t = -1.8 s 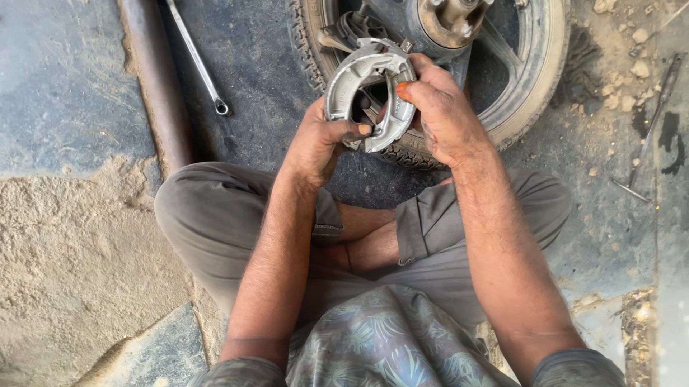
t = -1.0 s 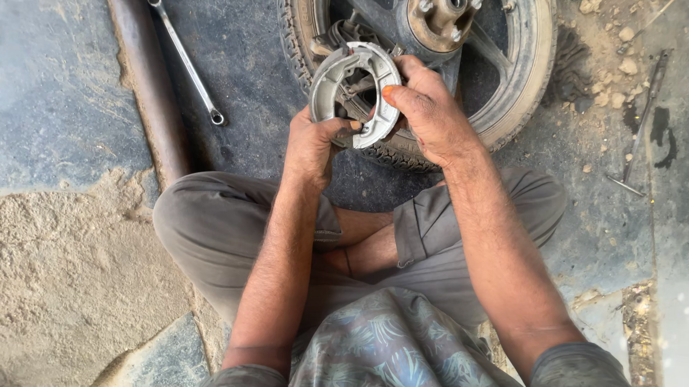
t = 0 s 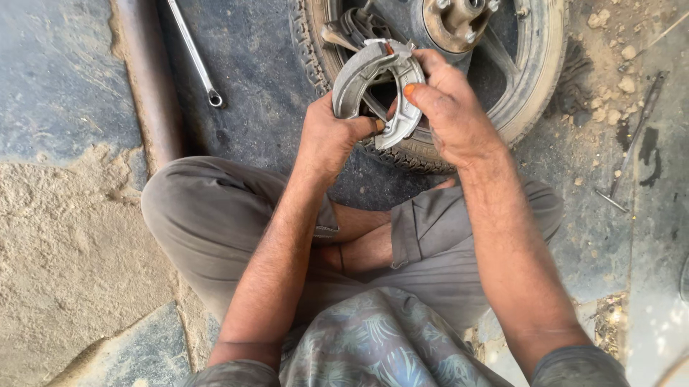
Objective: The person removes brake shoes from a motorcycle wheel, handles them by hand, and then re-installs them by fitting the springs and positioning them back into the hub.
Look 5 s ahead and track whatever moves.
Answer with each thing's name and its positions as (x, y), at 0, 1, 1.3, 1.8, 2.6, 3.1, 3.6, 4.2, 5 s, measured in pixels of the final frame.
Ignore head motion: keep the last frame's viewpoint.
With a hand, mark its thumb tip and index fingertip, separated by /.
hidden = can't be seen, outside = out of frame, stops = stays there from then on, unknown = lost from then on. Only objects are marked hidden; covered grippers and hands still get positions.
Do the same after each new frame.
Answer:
pair of silver brake shoes: (379, 91) (391, 95) (390, 103) (392, 98) (386, 111) (397, 110) (399, 125) (395, 114) (403, 109)
left hand: (378, 125)/(374, 99) (384, 115)/(374, 93) (371, 93)/(367, 107) (373, 96)/(369, 96) (372, 104)/(375, 104) (386, 100)/(391, 98) (390, 121)/(395, 116) (388, 114)/(381, 101) (392, 99)/(380, 94)
right hand: (409, 87)/(394, 61) (410, 74)/(409, 63) (411, 87)/(411, 67) (421, 78)/(420, 51) (412, 81)/(403, 62) (422, 78)/(411, 62) (414, 95)/(412, 74) (418, 84)/(422, 61) (421, 73)/(423, 51)

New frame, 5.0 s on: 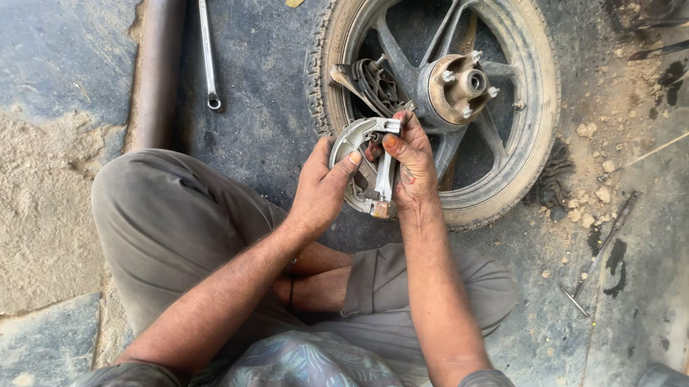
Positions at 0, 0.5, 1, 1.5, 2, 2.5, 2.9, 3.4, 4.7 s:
pair of silver brake shoes: (367, 166) (370, 166) (371, 166) (369, 163) (357, 161) (293, 191) (172, 325) (189, 352) (165, 304)
long steel ring spanner: (208, 51) (208, 51) (208, 51) (208, 51) (208, 51) (208, 51) (208, 51) (213, 68) hidden
left hand: (357, 154)/(351, 146) (361, 153)/(368, 149) (361, 149)/(368, 144) (359, 146)/(363, 142) (338, 139)/(343, 135) (292, 193)/(295, 166) (151, 299)/(159, 278) (158, 333)/(171, 317) (133, 292)/(146, 276)
right hand: (388, 138)/(396, 120) (392, 140)/(391, 116) (397, 142)/(395, 115) (395, 139)/(388, 125) (371, 126)/(362, 115) (305, 158)/(298, 142) (150, 297)/(168, 262) (212, 115)/(232, 101) (96, 49)/(94, 5)

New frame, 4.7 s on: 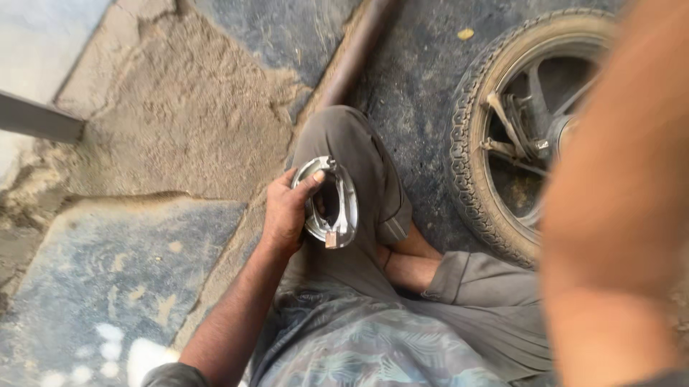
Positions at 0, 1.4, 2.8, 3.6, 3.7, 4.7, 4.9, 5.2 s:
pair of silver brake shoes: (326, 201) (363, 212) (373, 223) (377, 224) (380, 225) (380, 209) stops
left hand: (321, 178)/(322, 177) (362, 190)/(362, 187) (366, 188)/(359, 204) (367, 190)/(363, 206) (370, 193)/(363, 205) (386, 176)/(381, 179) (387, 172)/(384, 181) (379, 166)/(378, 176)
right hand: (457, 16)/outside (401, 205)/(400, 187) (379, 208)/(401, 194) (389, 204)/(396, 201) (392, 204)/(406, 199) (409, 206)/(414, 178) (409, 196)/(409, 174) (409, 191)/(405, 171)

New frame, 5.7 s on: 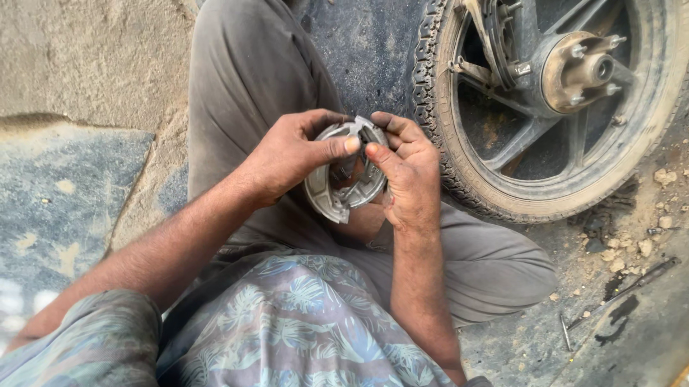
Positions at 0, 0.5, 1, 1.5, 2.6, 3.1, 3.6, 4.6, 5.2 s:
pair of silver brake shoes: (346, 168) (324, 160) (248, 111) (260, 119) (263, 131) (248, 135) (245, 127) (244, 133) (240, 136)
small dark coil spring: hidden hidden hidden hidden (267, 148) (271, 144) (236, 166) (251, 169) (237, 168)
left hand: (350, 138)/(349, 119) (335, 125)/(329, 117) (242, 71)/(242, 70) (263, 80)/(261, 71) (228, 138)/(206, 117) (221, 146)/(199, 126) (213, 140)/(212, 124) (233, 167)/(200, 117) (235, 177)/(227, 160)
right hand: (369, 144)/(375, 116) (385, 129)/(374, 124) (322, 182)/(321, 164) (336, 176)/(327, 167) (268, 154)/(260, 139) (268, 154)/(267, 135) (238, 172)/(231, 157) (247, 170)/(237, 158) (276, 154)/(296, 132)

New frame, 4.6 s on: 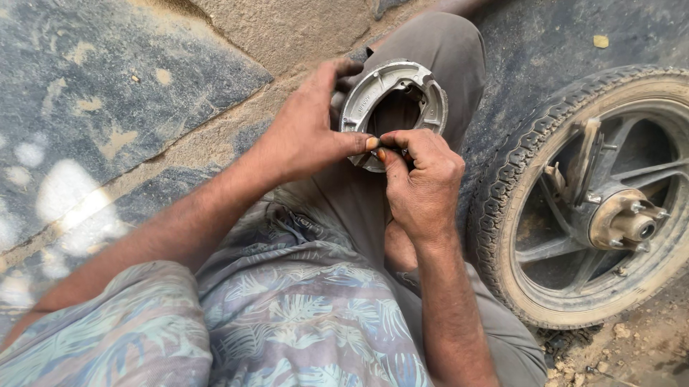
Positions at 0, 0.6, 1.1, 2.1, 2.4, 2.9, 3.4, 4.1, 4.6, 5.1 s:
pair of silver brake shoes: (394, 114) (389, 115) (395, 118) (392, 117) (394, 116) (390, 117) (381, 124) (381, 116) (383, 120) (381, 125)
small dark coil spring: (385, 148) (369, 141) (375, 145) hidden hidden hidden hidden hidden hidden hidden
left hand: (369, 139)/(357, 79) (362, 148)/(363, 130) (365, 152)/(368, 136) (365, 148)/(369, 143) (363, 146)/(376, 140) (366, 160)/(374, 156) (358, 155)/(363, 153) (363, 142)/(362, 139) (364, 147)/(365, 147) (370, 158)/(368, 156)
right hand: (384, 148)/(387, 134) (415, 146)/(440, 135) (414, 145)/(424, 133) (408, 141)/(419, 126) (405, 141)/(420, 128) (407, 140)/(421, 127) (403, 141)/(412, 127) (397, 139)/(412, 122) (406, 144)/(420, 123) (407, 132)/(410, 117)

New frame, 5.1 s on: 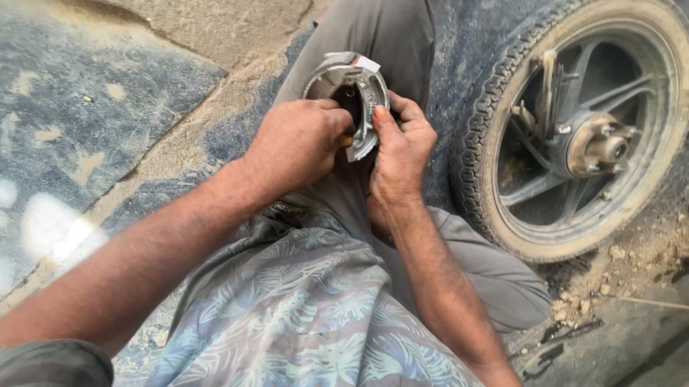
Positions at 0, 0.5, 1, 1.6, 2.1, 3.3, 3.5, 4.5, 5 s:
left hand: (340, 139)/(337, 136) (341, 133)/(342, 130) (342, 131)/(346, 128) (349, 134)/(347, 123) (343, 139)/(344, 128) (327, 89)/(322, 41) (327, 91)/(322, 46) (323, 89)/(306, 26) (326, 97)/(302, 28)
right hand: (377, 109)/(379, 93) (383, 105)/(381, 92) (380, 105)/(384, 96) (382, 103)/(389, 94) (379, 110)/(389, 98) (359, 94)/(358, 80) (347, 96)/(341, 84) (344, 95)/(360, 75) (363, 82)/(368, 54)

